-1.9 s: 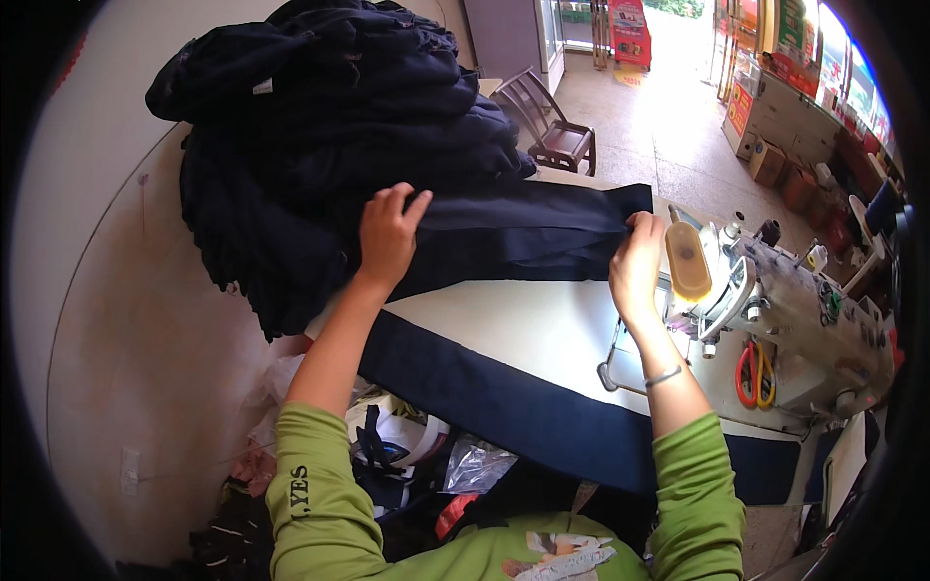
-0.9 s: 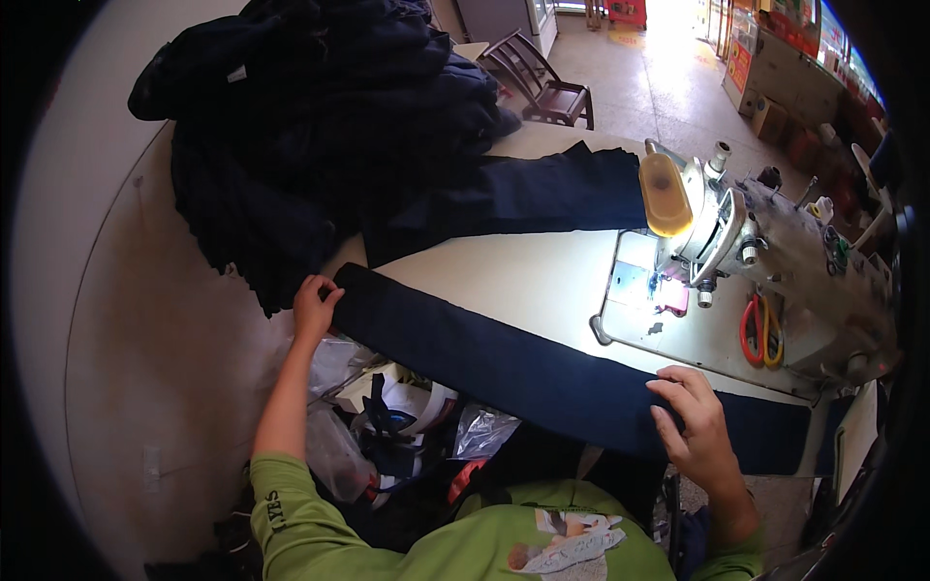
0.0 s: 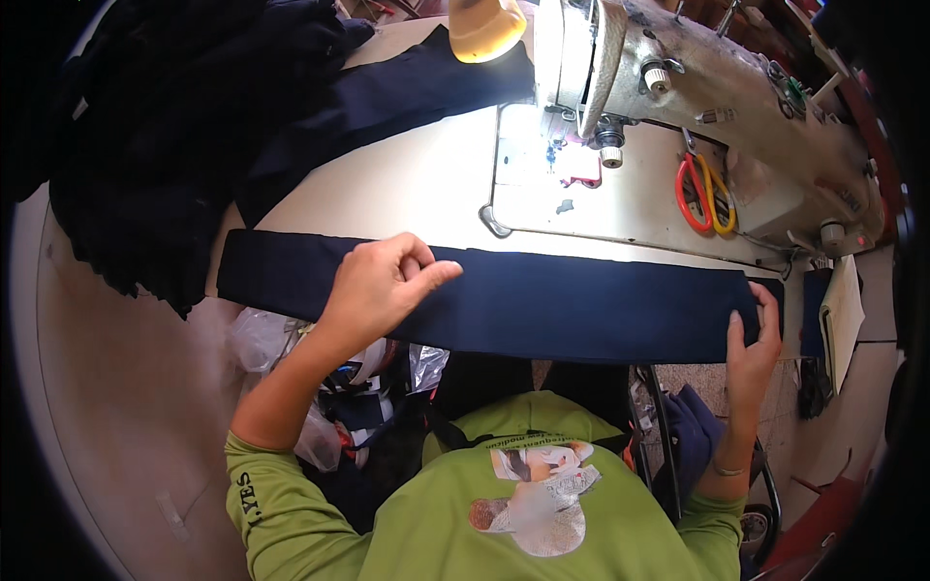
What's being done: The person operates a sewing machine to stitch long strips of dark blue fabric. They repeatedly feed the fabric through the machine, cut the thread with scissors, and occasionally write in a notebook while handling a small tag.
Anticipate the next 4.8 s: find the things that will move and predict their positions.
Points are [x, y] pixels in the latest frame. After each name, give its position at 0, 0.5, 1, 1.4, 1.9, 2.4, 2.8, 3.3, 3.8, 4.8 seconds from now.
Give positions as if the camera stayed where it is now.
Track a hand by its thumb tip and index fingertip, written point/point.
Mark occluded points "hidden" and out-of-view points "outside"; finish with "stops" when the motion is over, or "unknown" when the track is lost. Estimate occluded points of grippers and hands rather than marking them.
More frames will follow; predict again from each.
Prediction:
dark blue fabric strip: [523, 305] [513, 284] [392, 226] [383, 223] [371, 226] [375, 224] [373, 225] [389, 218] stops
left hand: [451, 273]/[425, 266] [425, 258]/[396, 269] [244, 184]/[227, 162] [481, 187]/[472, 163] [514, 178]/[500, 175] [524, 189]/[515, 179] [527, 190]/[512, 177] [502, 224]/[547, 190] [512, 220]/[549, 187] [518, 217]/[537, 214]
right hand: [733, 313]/[745, 282] [587, 292]/[560, 234] [568, 213]/[551, 186] [566, 227]/[562, 206] [556, 241]/[558, 205] [572, 223]/[561, 203] [569, 227]/[555, 206] [574, 218]/[560, 196] stops

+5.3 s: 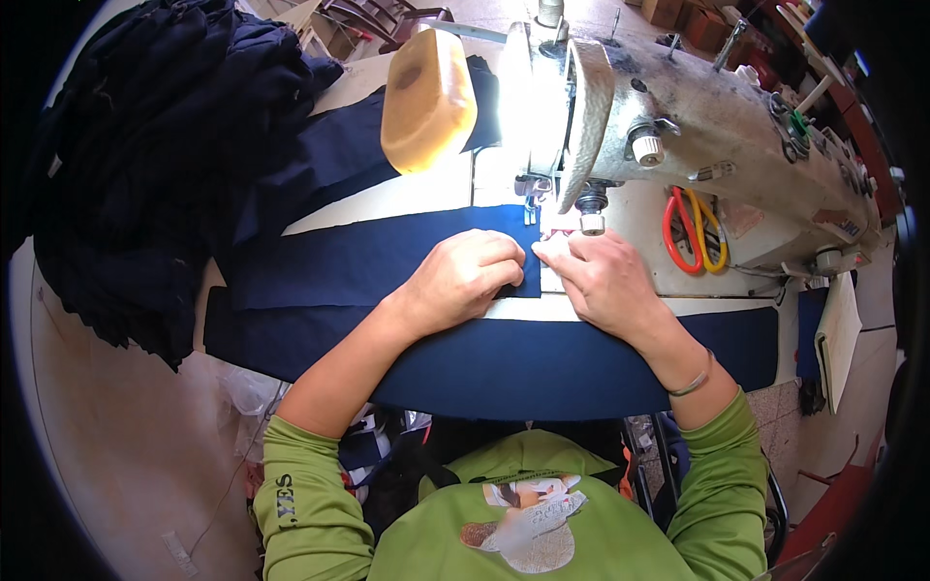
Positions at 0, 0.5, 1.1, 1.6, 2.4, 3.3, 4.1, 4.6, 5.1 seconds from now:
dark blue fabric strip: [371, 261] [374, 261] [373, 246] [372, 241] [370, 232] [349, 246] [346, 181] [348, 149] [348, 149]
dark blue fabric strip: [509, 369] [509, 369] [509, 369] [509, 369] [509, 369] [509, 369] [509, 369] [509, 369] [431, 346]
left hand: [501, 277]/[509, 278] [507, 293]/[525, 279] [506, 279]/[525, 260] [499, 264]/[523, 234] [494, 250]/[519, 220] [430, 254]/[448, 227] [239, 248]/[243, 222] [232, 250]/[223, 224] [207, 320]/[203, 317]
right hand: [564, 269]/[539, 251] [562, 272]/[543, 258] [562, 277]/[542, 261] [565, 271]/[544, 247] [567, 269]/[543, 244] [567, 270]/[549, 256] [467, 157]/[458, 150] [483, 222]/[458, 164] [619, 343]/[609, 308]

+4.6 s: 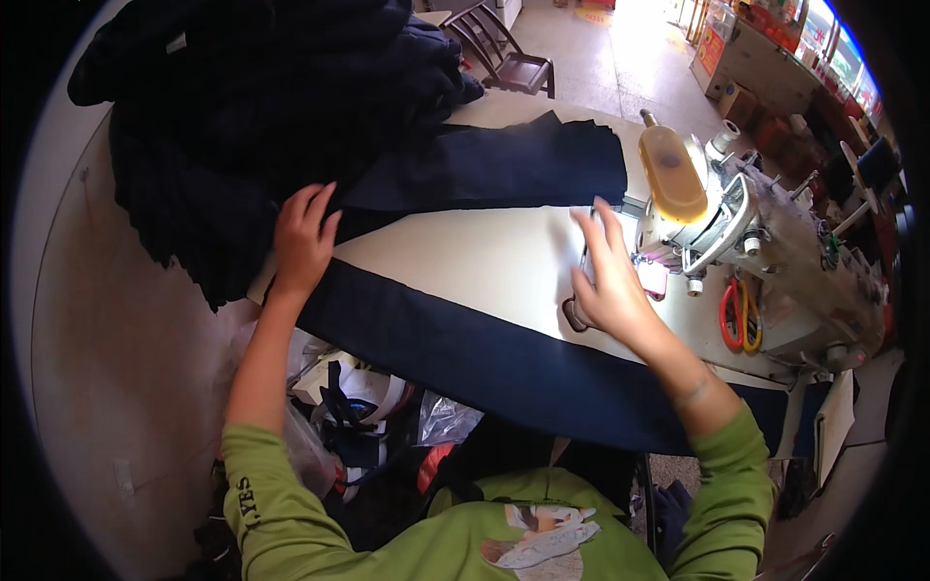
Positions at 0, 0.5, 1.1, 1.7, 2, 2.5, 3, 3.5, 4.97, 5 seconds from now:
dark blue fabric strip: [509, 369] [506, 364] [559, 379] [584, 392] [494, 311] [480, 285] [471, 293] [469, 290] [460, 275] [460, 275]
left hand: [327, 218]/[329, 189] [269, 275]/[266, 272] [572, 370]/[595, 336] [580, 388]/[572, 373] [338, 226]/[334, 210] [463, 234]/[472, 214] [540, 284]/[539, 260] [537, 278]/[534, 264] [583, 282]/[571, 266] [583, 282]/[571, 264]
right hand: [585, 268]/[581, 214] [673, 389]/[673, 358] [692, 406]/[698, 384] [655, 410]/[660, 343] [623, 356]/[612, 307] [634, 326]/[618, 295] [623, 331]/[599, 305] [623, 332]/[601, 305] [624, 323]/[605, 294] [625, 323]/[605, 294]

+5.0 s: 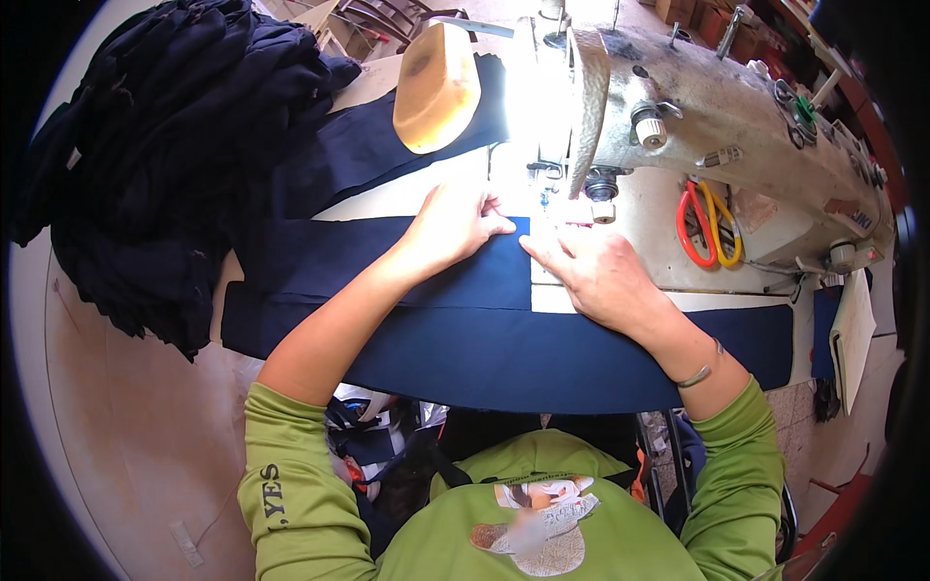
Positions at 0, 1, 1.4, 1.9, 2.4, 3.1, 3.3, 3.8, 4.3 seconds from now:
dark blue fabric strip: [371, 261] [386, 255] [388, 254] [386, 247] [390, 238] [388, 230] stops
left hand: [507, 230]/[492, 214] [508, 262]/[540, 233] [506, 263]/[540, 232] [523, 278]/[539, 262] [521, 273]/[539, 253] [506, 256]/[536, 221] [508, 248]/[533, 217] stops
right hand: [564, 266]/[528, 239] [583, 257]/[557, 236] [585, 255]/[558, 236] [585, 255]/[557, 238] [587, 264]/[560, 246] [587, 261]/[562, 241] stops

